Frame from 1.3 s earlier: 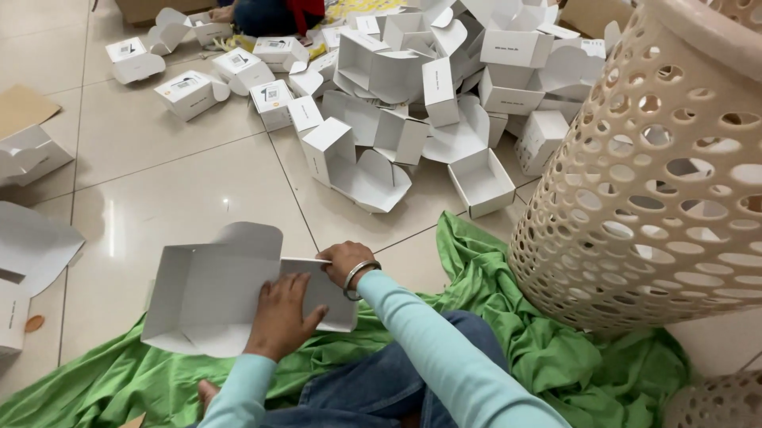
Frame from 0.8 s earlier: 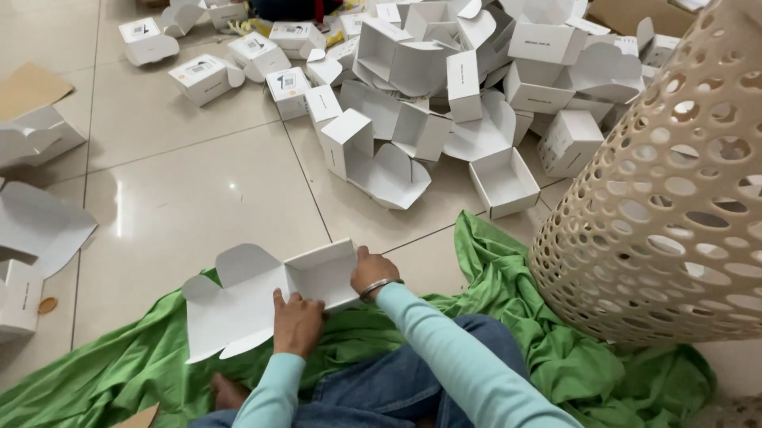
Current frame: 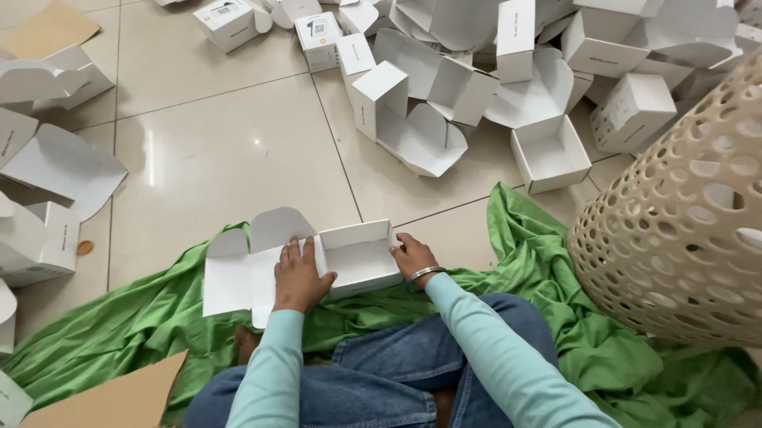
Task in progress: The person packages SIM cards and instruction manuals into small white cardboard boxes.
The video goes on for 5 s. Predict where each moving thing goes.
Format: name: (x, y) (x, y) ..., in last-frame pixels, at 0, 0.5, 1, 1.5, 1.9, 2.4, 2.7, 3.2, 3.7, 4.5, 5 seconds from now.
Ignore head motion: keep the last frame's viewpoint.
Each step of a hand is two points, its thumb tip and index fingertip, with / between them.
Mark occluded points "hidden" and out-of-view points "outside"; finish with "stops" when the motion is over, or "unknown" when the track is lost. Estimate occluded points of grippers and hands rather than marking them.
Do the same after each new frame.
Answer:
small white cardboard box with open lid: (310, 264) (299, 256) (305, 254) (277, 269) stops
left hand: (333, 275)/(308, 238) (315, 265)/(302, 236) (322, 271)/(306, 255) (247, 289)/(220, 267) outside outside outside outside outside outside outside
right hand: (390, 248)/(397, 236) (378, 272)/(376, 260) (381, 277)/(380, 241) (274, 300)/(264, 264) outside outside outside outside outside outside outside

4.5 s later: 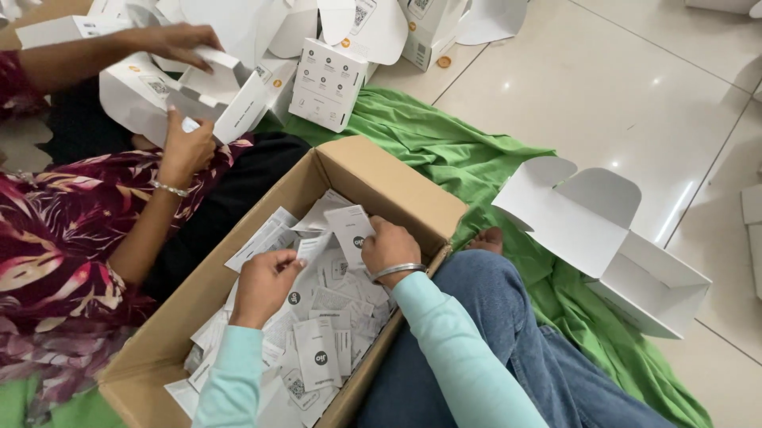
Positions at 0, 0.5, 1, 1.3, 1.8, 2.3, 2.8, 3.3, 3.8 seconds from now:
bunch of white Jio leaflets: (351, 235) (363, 218) (351, 259) (340, 252) (352, 252) (348, 245) (383, 209) (660, 279) (645, 303)
small white SIM card packet: hidden hidden hidden hidden hidden hidden (340, 224) (640, 265) hidden
left hand: (303, 268)/(300, 264) (333, 293)/(331, 285) (336, 264)/(301, 243) (311, 250)/(308, 233) (314, 247)/(309, 245) (362, 315)/(358, 306) (336, 221)/(338, 216) (649, 263)/(644, 255) (657, 290)/(648, 256)
right hand: (370, 239)/(371, 224) (381, 223)/(382, 216) (370, 255)/(367, 246) (358, 259)/(360, 244) (362, 255)/(366, 222) (368, 250)/(366, 232) (387, 220)/(389, 207) (721, 280)/(713, 266) (671, 304)/(657, 302)

